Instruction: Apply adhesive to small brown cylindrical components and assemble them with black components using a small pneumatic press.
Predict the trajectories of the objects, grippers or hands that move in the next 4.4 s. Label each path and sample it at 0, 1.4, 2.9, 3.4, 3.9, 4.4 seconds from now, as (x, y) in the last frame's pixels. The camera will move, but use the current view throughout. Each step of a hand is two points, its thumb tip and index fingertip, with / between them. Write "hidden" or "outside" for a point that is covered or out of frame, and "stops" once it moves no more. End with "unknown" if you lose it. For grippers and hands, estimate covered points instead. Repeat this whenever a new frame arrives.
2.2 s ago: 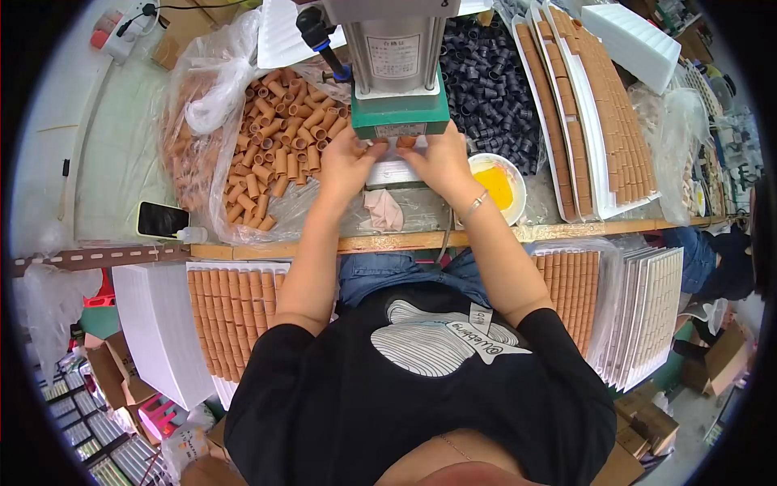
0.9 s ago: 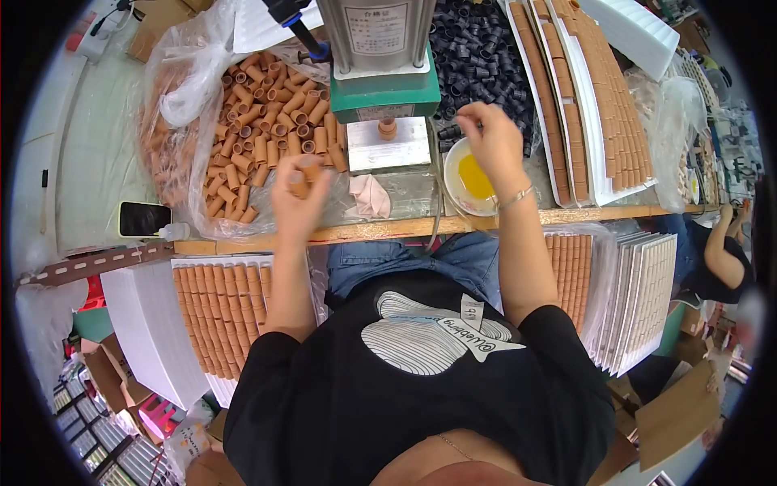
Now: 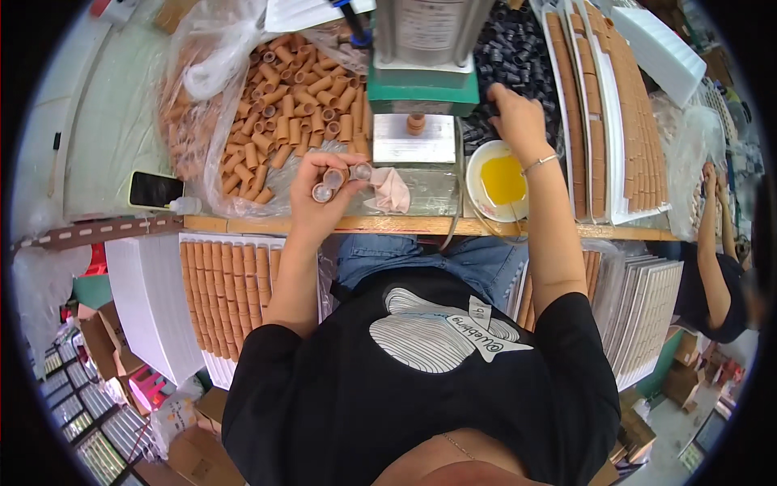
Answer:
bunch of brown tubes: (328, 186) (423, 182) (387, 167) (383, 175) (369, 141) (380, 196)
brown tube: (415, 123) (415, 123) (415, 123) (415, 123) (392, 137) (401, 194)
brown tube: (359, 173) (459, 172) (430, 153) (431, 167) (420, 136) (416, 122)
black plastic insert: hidden (492, 169) (446, 170) hidden hidden hidden
brown cap: hidden hidden (459, 182) (439, 175) hidden hidden
left hand: (362, 182)/(343, 167) (440, 164)/(448, 159) (423, 160)/(402, 148) (413, 171)/(397, 158) (396, 142)/(387, 121) (411, 212)/(400, 186)
right hand: (496, 116)/(493, 101) (493, 184)/(497, 176) (440, 196)/(456, 156) (433, 193)/(439, 173) (414, 138)/(424, 119) (428, 210)/(425, 174)

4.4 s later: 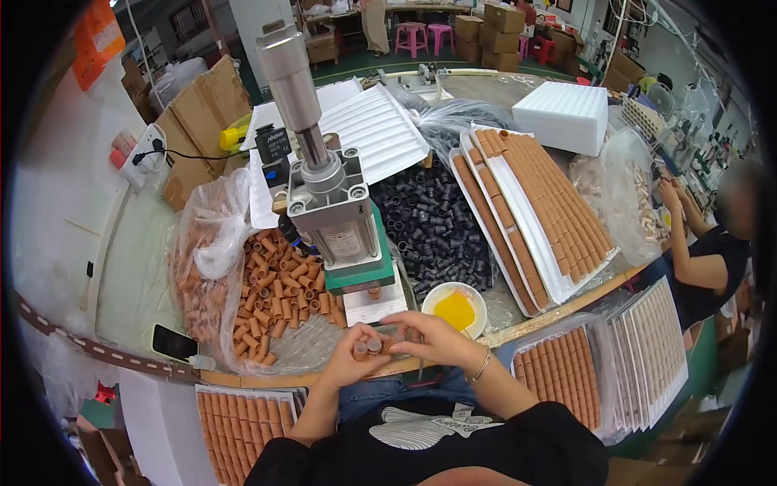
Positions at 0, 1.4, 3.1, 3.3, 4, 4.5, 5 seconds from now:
bunch of brown tubes: (361, 351) (370, 364) hidden hidden hidden hidden hidden
brown tube: hidden hidden hidden hidden hidden (321, 336) (409, 333)
black plastic insert: hidden hidden hidden hidden (435, 241) (481, 285) (451, 310)
left hand: (387, 359)/(374, 341) (396, 365)/(383, 351) outside outside (332, 325)/(338, 313) (325, 346)/(319, 332) (411, 345)/(409, 324)
right hand: (395, 354)/(388, 328) (394, 361)/(397, 347) (388, 483)/outside (431, 306)/(431, 307) (437, 253)/(438, 244) (478, 291)/(483, 286) (456, 319)/(458, 314)

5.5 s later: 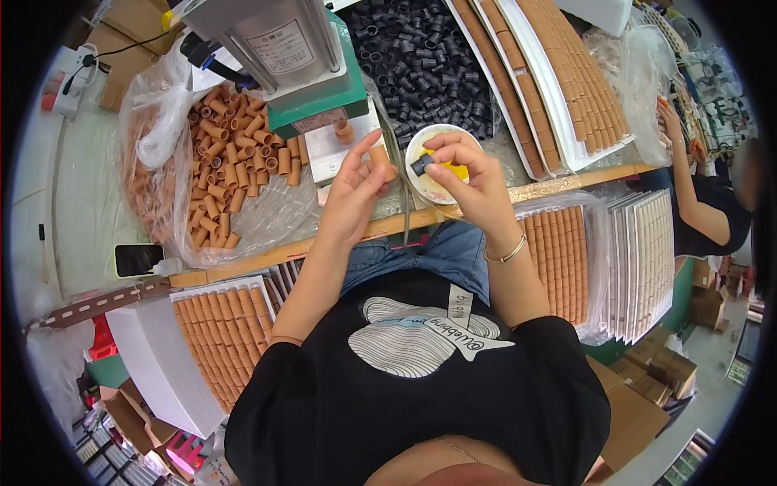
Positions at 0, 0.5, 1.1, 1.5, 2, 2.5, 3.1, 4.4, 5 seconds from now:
brown tube: (344, 131) (344, 131) (346, 131) (347, 130) (348, 130) (336, 185) (350, 195) (352, 179) (358, 181)
brown tube: (380, 162) (394, 168) (331, 161) (356, 157) (381, 137) (339, 132) stops
black plastic insert: (421, 164) (397, 158) (345, 171) (378, 164) hidden hidden hidden hidden hidden
brown cap: hidden hidden outside (391, 166) hidden hidden hidden hidden hidden
left hand: (386, 169)/(384, 141) (372, 160)/(388, 154) (321, 163)/(332, 150) (366, 162)/(342, 139) (337, 140)/(329, 122) (333, 196)/(324, 157) (353, 199)/(344, 181) (391, 191)/(384, 174) (394, 183)/(383, 162)
right hand: (428, 172)/(433, 167) (424, 141)/(438, 128) outside (395, 172)/(395, 129) (380, 153)/(381, 136) (360, 172)/(365, 131) (362, 197)/(380, 178) (430, 166)/(432, 163) (425, 154)/(416, 155)

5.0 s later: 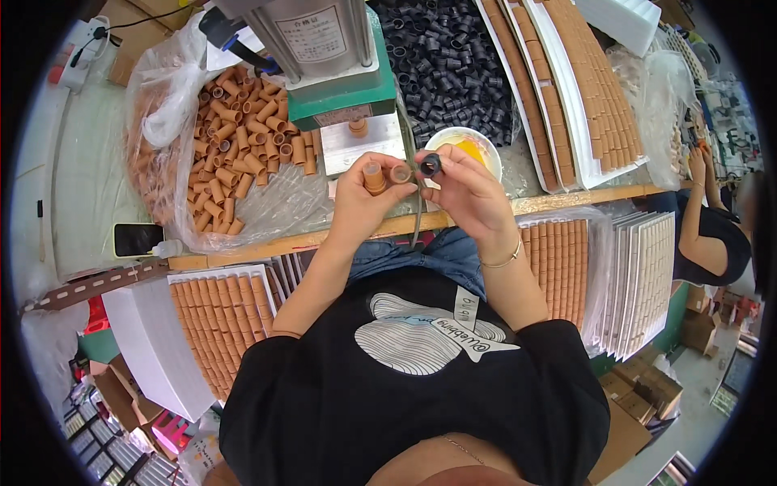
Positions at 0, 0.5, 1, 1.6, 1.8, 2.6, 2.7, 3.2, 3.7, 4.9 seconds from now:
brown tube: (374, 179) (373, 177) (344, 188) (352, 183) (333, 163) (351, 207) (368, 204) (327, 211) (260, 169) (375, 195)
brown tube: (358, 126) (358, 126) (358, 126) (358, 126) (358, 126) (380, 208) (398, 204) (348, 201) (264, 163) (382, 179)
brown tube: (399, 174) (397, 163) (365, 170) (373, 170) (389, 152) (362, 126) stops
black plastic insert: (430, 165) (409, 150) (379, 168) hidden hidden hidden hidden hidden hidden hidden
brown cap: hidden hidden outside (399, 170) (405, 158) hidden hidden hidden hidden hidden
black plastic insert: hidden hidden hidden hidden hidden hidden hidden hidden (471, 100) (452, 155)
left hand: (410, 184)/(400, 162) (402, 179)/(393, 159) (375, 188)/(370, 170) (375, 184)/(374, 160) (368, 166)/(360, 142) (376, 215)/(367, 190) (398, 220)/(382, 197) (355, 217)/(350, 189) (276, 171)/(256, 159) (382, 164)/(386, 159)
right hand: (446, 159)/(436, 158) (435, 138)/(438, 129) (534, 6)/(551, 9) (402, 185)/(393, 151) (400, 170)/(401, 146) (391, 204)/(388, 172) (401, 206)/(398, 188) (439, 162)/(439, 150) (467, 101)/(476, 101) (461, 164)/(465, 158)

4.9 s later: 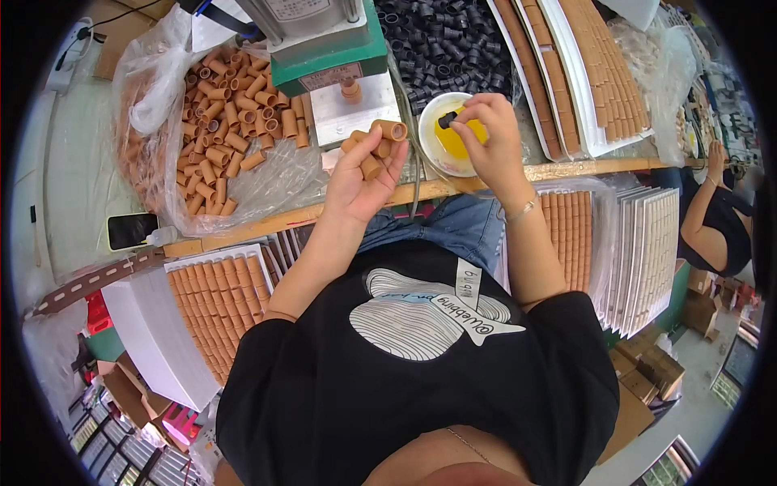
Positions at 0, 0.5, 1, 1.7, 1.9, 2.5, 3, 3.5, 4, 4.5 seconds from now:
brown tube: (368, 163) (365, 161) (312, 176) (296, 161) (310, 155) (319, 130) (295, 140) (355, 207) (243, 390) (262, 375)
brown tube: (374, 145) (366, 140) (315, 155) (298, 143) (314, 135) (313, 113) (287, 122) (341, 196) (234, 383) (252, 376)
brown tube: (351, 91) (351, 91) (351, 91) (351, 91) (351, 91) (351, 91) (305, 114) (334, 195) (228, 381) (243, 376)
brown tube: (390, 130) (378, 121) (333, 150) (327, 135) (347, 132) (400, 113) (353, 89) (347, 93) stops
black plastic insert: (448, 119) (395, 121) (353, 163) (352, 145) (371, 146) hidden hidden hidden hidden hidden
brown cap: hidden hidden outside outside (459, 102) hidden hidden hidden hidden hidden
left hand: (374, 131)/(378, 126) (365, 126)/(370, 121) (325, 159)/(322, 143) (324, 148)/(303, 133) (346, 144)/(321, 126) (335, 121)/(318, 103) (317, 129)/(292, 114) (352, 210)/(326, 192) (240, 376)/(231, 377) (243, 388)/(234, 387)
right hand: (458, 128)/(462, 122) (429, 93)/(438, 79) outside outside (444, 109)/(452, 70) (389, 131)/(397, 116) (354, 107)/(365, 80) (350, 181)/(354, 175) (318, 246)/(314, 235) (335, 232)/(334, 224)

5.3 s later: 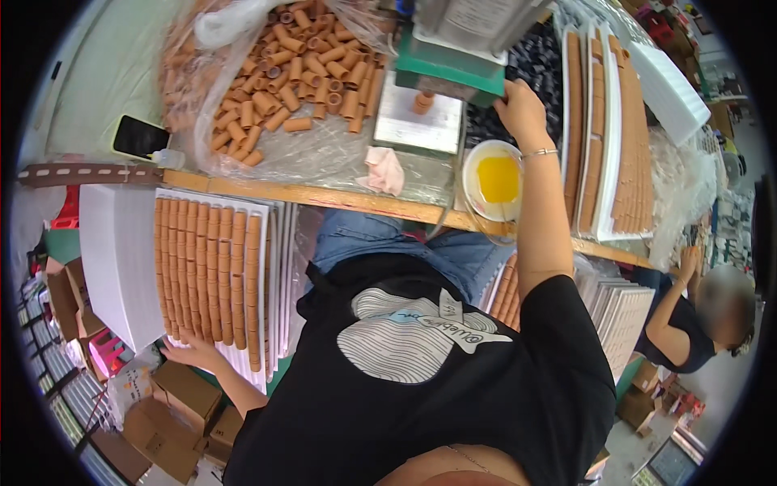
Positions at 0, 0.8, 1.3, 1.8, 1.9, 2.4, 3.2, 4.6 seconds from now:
brown tube: (422, 102) (422, 102) (422, 102) (422, 102) (422, 102) (422, 102) (422, 102) (420, 170)
brown tube: hidden (306, 122) (446, 165) (454, 159) (450, 154) (421, 156) (420, 176) (418, 104)
black plastic insert: hidden (509, 102) (492, 169) (474, 160) (465, 155) (434, 158) hidden hidden
brown cap: hidden hidden hidden hidden hidden (603, 47) (446, 182) hidden
left hand: (182, 327)/(164, 337) (311, 138)/(312, 121) (443, 180)/(448, 156) (455, 174)/(458, 153) (452, 169)/(454, 148) (420, 176)/(428, 153) (417, 185)/(420, 165) (428, 180)/(419, 153)
right hand: (493, 99)/(493, 91) (507, 109)/(512, 104) (497, 176)/(502, 175) (476, 172)/(485, 171) (477, 167)/(486, 161) (597, 46)/(608, 57) (445, 191)/(448, 173) (425, 175)/(443, 172)

